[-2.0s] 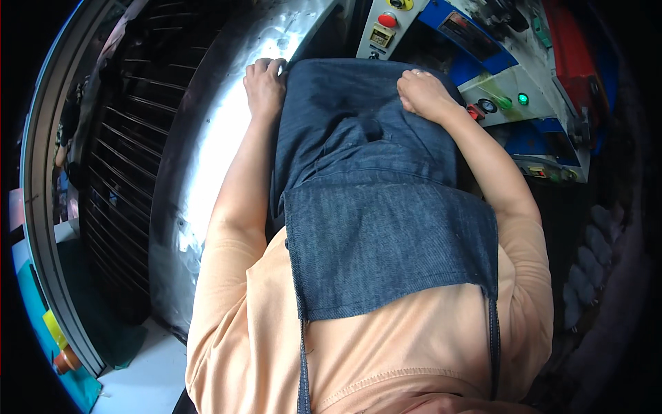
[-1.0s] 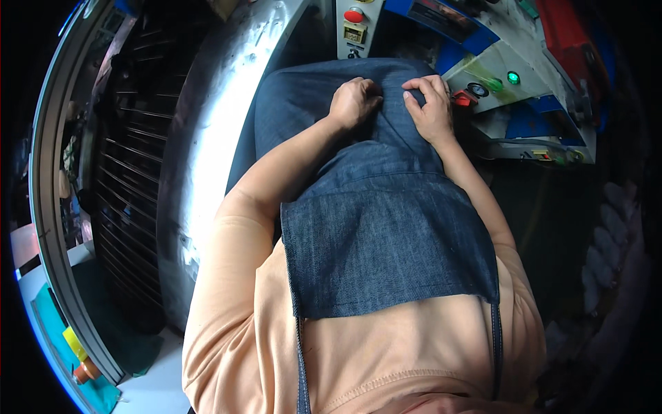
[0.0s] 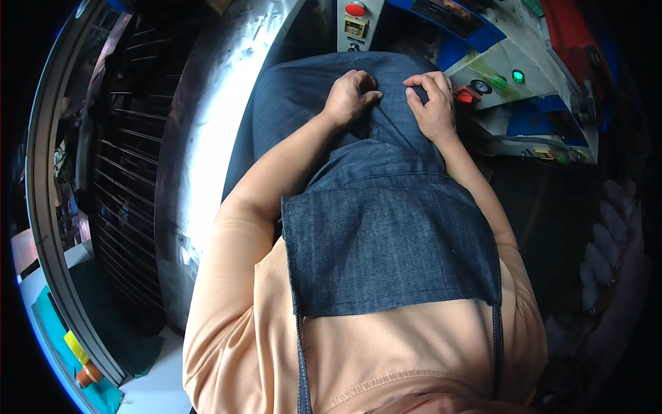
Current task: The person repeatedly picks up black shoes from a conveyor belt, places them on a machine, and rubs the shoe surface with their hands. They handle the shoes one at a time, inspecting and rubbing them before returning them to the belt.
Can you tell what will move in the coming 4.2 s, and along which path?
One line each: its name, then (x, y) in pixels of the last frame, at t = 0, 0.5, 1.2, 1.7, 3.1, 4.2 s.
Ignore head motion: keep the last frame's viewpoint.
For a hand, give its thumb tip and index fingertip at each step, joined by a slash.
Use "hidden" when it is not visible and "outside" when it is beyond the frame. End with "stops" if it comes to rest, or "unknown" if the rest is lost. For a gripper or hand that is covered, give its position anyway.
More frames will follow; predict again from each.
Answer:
black leather shoe: hidden hidden outside outside (132, 192) hidden
left hand: (376, 93)/(371, 86) (375, 92)/(369, 86) (375, 96)/(368, 91) (364, 89)/(361, 84) (126, 204)/(130, 196) (191, 127)/(188, 115)
right hand: (410, 91)/(411, 84) (409, 92)/(409, 85) (409, 91)/(410, 82) outside (330, 59)/(319, 60) (389, 87)/(387, 78)

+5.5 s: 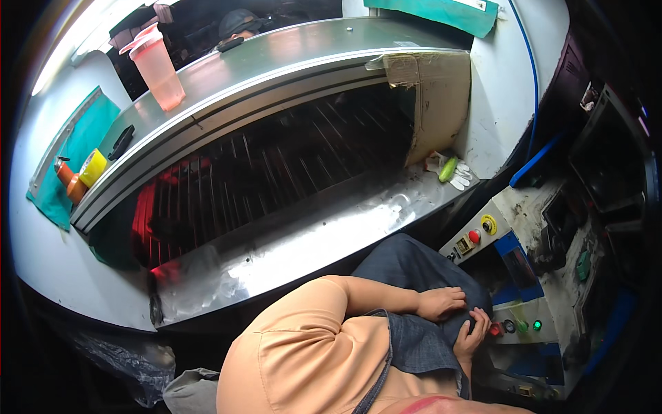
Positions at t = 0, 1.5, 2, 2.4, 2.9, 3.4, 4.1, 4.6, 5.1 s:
black leather shoe: hidden (228, 183) (229, 184) (377, 205) (492, 307) (586, 216) (567, 204) (569, 211) (569, 211)
left hand: (447, 316)/(464, 308) (232, 156)/(221, 163) (213, 175)/(223, 174) (351, 217)/(367, 195) (446, 299)/(508, 308) (415, 220)/(418, 198) (406, 224)/(409, 203) (418, 210)/(417, 207) (469, 241)/(464, 240)
right hand: (467, 322)/(473, 313) (469, 315)/(473, 309) (466, 303)/(468, 297) (477, 228)/(424, 230) (526, 345)/(503, 298) (591, 235)/(596, 222) (557, 210)/(576, 202) (562, 305)/(563, 302) (510, 326)/(510, 324)

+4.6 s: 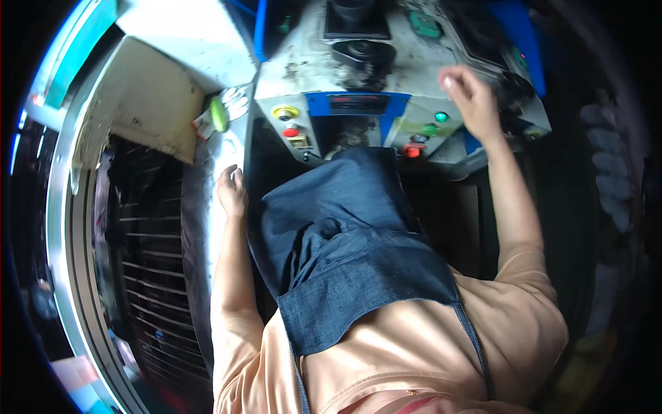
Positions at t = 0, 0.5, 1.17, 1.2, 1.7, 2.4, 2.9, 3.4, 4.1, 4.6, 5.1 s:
black leather shoe: (478, 26) (478, 26) (475, 21) (474, 21) (485, 28) (305, 111) (184, 306) (175, 377) hidden hidden hidden
left hand: (239, 171)/(238, 168) (299, 133)/(296, 136) (237, 183)/(232, 189) (236, 184)/(232, 190) (238, 185)/(233, 190) (295, 165)/(318, 129) (167, 307)/(167, 297) (174, 368)/(177, 377) (245, 235)/(235, 217) (380, 200)/(383, 180) (368, 203)/(369, 187)
right hand: (444, 82)/(441, 77) (420, 137)/(419, 134) (468, 40)/(482, 18) (466, 42)/(481, 20) (499, 30)/(507, 23) (379, 150)/(356, 114) (327, 172)/(317, 162) (335, 167)/(327, 157) (368, 189)/(354, 165) (397, 206)/(393, 182) (390, 208)/(384, 189)

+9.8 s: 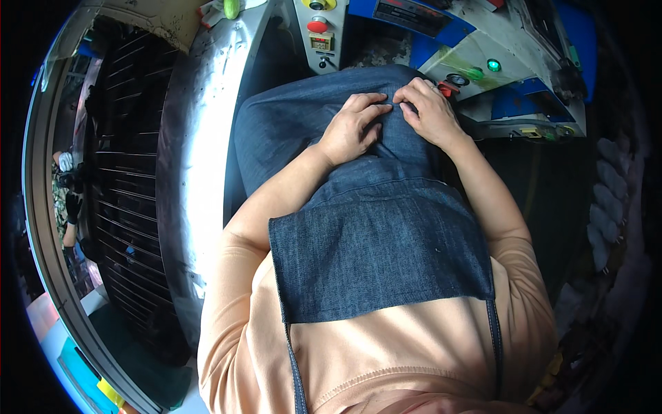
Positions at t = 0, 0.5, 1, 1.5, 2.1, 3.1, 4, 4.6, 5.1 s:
black leather shoe: hidden hidden hidden hidden hidden outside outside hidden (216, 94)
right hand: (405, 106)/(401, 99) (406, 106)/(402, 99) (407, 106)/(404, 100) (399, 102)/(403, 96) (401, 101)/(404, 94) (474, 162)/(481, 147) outside outside (318, 88)/(287, 59)

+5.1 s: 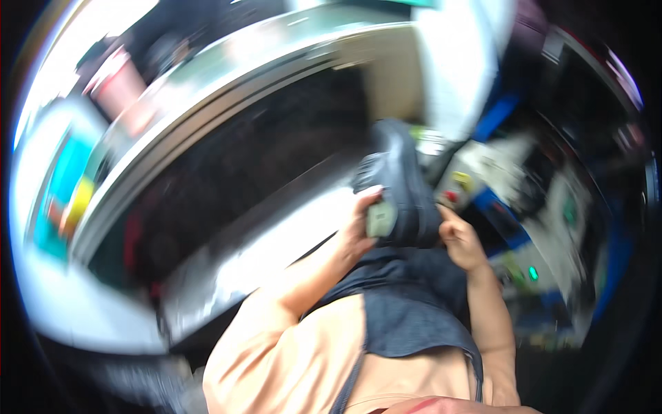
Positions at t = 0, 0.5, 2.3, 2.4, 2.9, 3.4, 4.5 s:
black leather shoe: (398, 191) (189, 221) hidden hidden hidden hidden hidden
black leather shoe: hidden hidden (346, 181) (400, 206) (528, 180) (546, 158) (541, 153)
left hand: (373, 189)/(377, 189) (190, 220)/(193, 217) (327, 205)/(337, 163) (357, 230)/(395, 186) (403, 183)/(411, 159) (380, 197)/(380, 179) (449, 203)/(447, 207)
right hand: (442, 229)/(432, 204) (468, 227)/(460, 229) (437, 187)/(401, 193) (459, 194)/(416, 198) (563, 217)/(552, 185) (537, 158)/(549, 143) (510, 279)/(511, 278)

